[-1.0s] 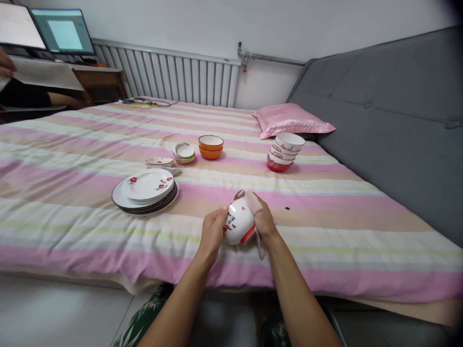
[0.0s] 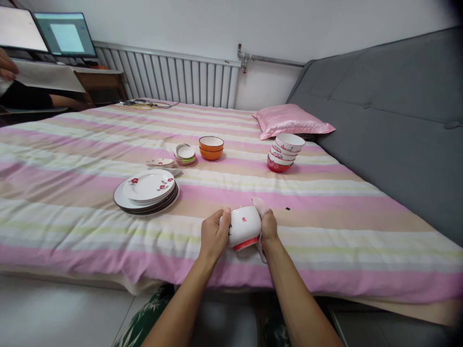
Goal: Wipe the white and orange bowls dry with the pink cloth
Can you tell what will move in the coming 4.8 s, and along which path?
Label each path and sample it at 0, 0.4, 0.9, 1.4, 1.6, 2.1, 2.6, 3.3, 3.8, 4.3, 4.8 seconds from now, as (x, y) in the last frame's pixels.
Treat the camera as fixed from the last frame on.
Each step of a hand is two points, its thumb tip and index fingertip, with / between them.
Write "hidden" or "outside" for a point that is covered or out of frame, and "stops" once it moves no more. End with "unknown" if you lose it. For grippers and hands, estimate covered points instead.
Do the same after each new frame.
white bowl with red rim and pattern: (245, 227) (242, 231) (236, 212) (236, 216) (236, 216) (236, 215) (232, 213) (234, 230) (237, 241) (237, 236) (229, 223)
pink cloth: (259, 208) (259, 211) (263, 209) (246, 213) (247, 213) (249, 216) (254, 219) (249, 211) (238, 214) (249, 213) (251, 226)
left hand: (228, 210)/(225, 228) (250, 251)/(234, 234) (244, 233)/(240, 238) (245, 231)/(232, 211) (221, 209)/(219, 210) (232, 224)/(225, 210) (226, 226)/(218, 200) (226, 233)/(230, 208) (228, 233)/(235, 220) (226, 229)/(233, 212) (220, 223)/(217, 204)
right hand: (254, 201)/(249, 211) (256, 205)/(256, 216) (258, 197)/(244, 199) (248, 217)/(243, 200) (248, 216)/(244, 201) (255, 200)/(243, 197) (238, 213)/(238, 207) (242, 211)/(238, 205) (239, 218)/(228, 209) (238, 216)/(232, 212) (234, 211)/(232, 212)

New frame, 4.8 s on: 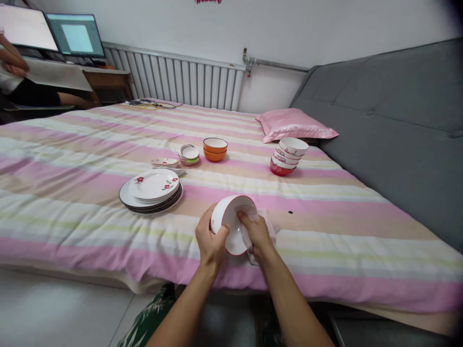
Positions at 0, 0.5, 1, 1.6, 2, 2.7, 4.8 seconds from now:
white bowl with red rim and pattern: (234, 224) (236, 218) (245, 216) (241, 228) (241, 216) (242, 217) (209, 209)
pink cloth: (255, 227) (261, 234) (257, 241) (259, 246) (253, 243) (256, 245) (271, 202)
left hand: (225, 224)/(222, 204) (239, 231)/(221, 204) (237, 216)/(230, 196) (233, 234)/(235, 216) (236, 226)/(231, 206) (237, 216)/(230, 200) (198, 205)/(199, 202)
right hand: (238, 213)/(236, 213) (235, 217)/(230, 215) (255, 208)/(251, 204) (252, 210)/(244, 202) (247, 208)/(243, 208) (253, 206)/(248, 202) (284, 185)/(276, 184)

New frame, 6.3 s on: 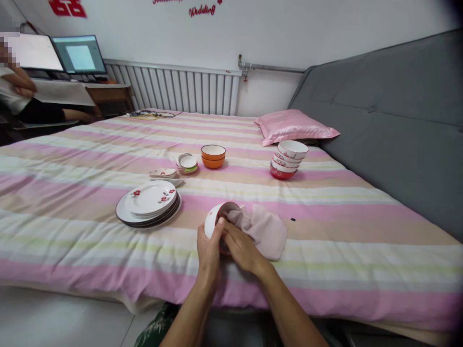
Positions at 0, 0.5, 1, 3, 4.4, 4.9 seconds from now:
white bowl with red rim and pattern: (221, 224) (223, 191) (224, 167) (254, 155) stops
pink cloth: (260, 229) (254, 211) hidden (257, 209) stops
orange bowl with white inside: (213, 152) (213, 152) (213, 152) (213, 152) (232, 169) (227, 175)
right hand: (223, 232)/(216, 218) (252, 195)/(253, 179) unknown

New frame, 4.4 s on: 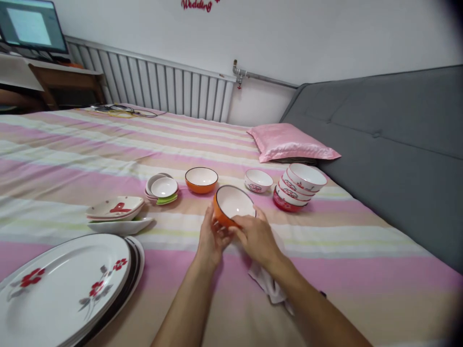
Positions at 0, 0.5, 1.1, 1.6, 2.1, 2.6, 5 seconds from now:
pink cloth: (269, 281) (269, 281) (283, 246) (284, 257) (291, 244) (236, 261) (258, 245)
orange bowl with white inside: (234, 206) (226, 214) (213, 210) (212, 211) (212, 211) (200, 202) (225, 218)
left hand: (216, 205)/(225, 217) (225, 218)/(222, 215) (212, 215)/(208, 211) (211, 216)/(208, 212) (211, 216)/(207, 211) (202, 209)/(198, 202) (223, 209)/(218, 219)
right hand: (232, 225)/(230, 231) (262, 242)/(265, 227) (283, 213)/(278, 208) (273, 230)/(273, 227) (257, 229)/(250, 220) (244, 240)/(236, 225) (262, 278)/(248, 280)

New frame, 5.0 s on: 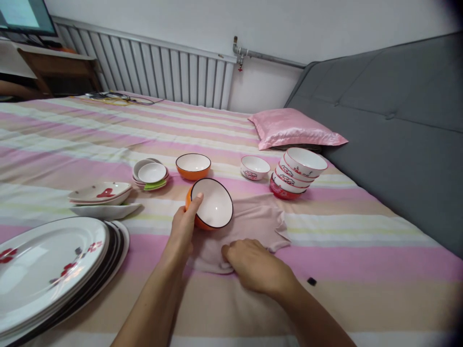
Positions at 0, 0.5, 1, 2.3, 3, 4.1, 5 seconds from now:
pink cloth: (242, 231) (228, 275) (234, 269) (221, 274) (218, 274) (218, 273) (221, 271)
orange bowl with white inside: (210, 204) (214, 212) (216, 219) (215, 217) hidden (217, 208) (225, 210)
left hand: (203, 194)/(202, 204) (209, 201)/(203, 211) (214, 206)/(203, 218) (210, 201)/(207, 212) unknown
right hand: (243, 264)/(230, 266) (238, 258)/(230, 245) (263, 209)/(265, 206) (217, 247)/(202, 246) (209, 234)/(202, 216) (209, 246)/(215, 207) (239, 207)/(235, 197)

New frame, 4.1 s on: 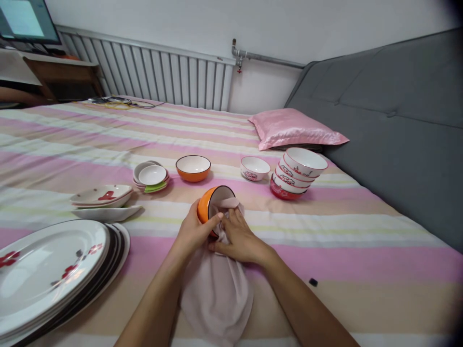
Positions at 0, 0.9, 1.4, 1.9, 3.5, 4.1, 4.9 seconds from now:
pink cloth: (218, 275) (221, 272) (220, 271) (223, 269) hidden (256, 239) (243, 260)
orange bowl with white inside: (216, 209) (224, 212) (224, 212) (227, 217) (226, 223) (239, 224) (227, 223)
left hand: (221, 214)/(210, 197) (219, 227)/(216, 196) (217, 228)/(217, 197) (219, 231)/(217, 197) (218, 224)/(217, 201) (240, 237)/(233, 206) (236, 231)/(230, 208)
right hand: (208, 248)/(215, 209) (238, 208)/(235, 198) (242, 200)/(239, 191) (267, 190)/(268, 187) unknown

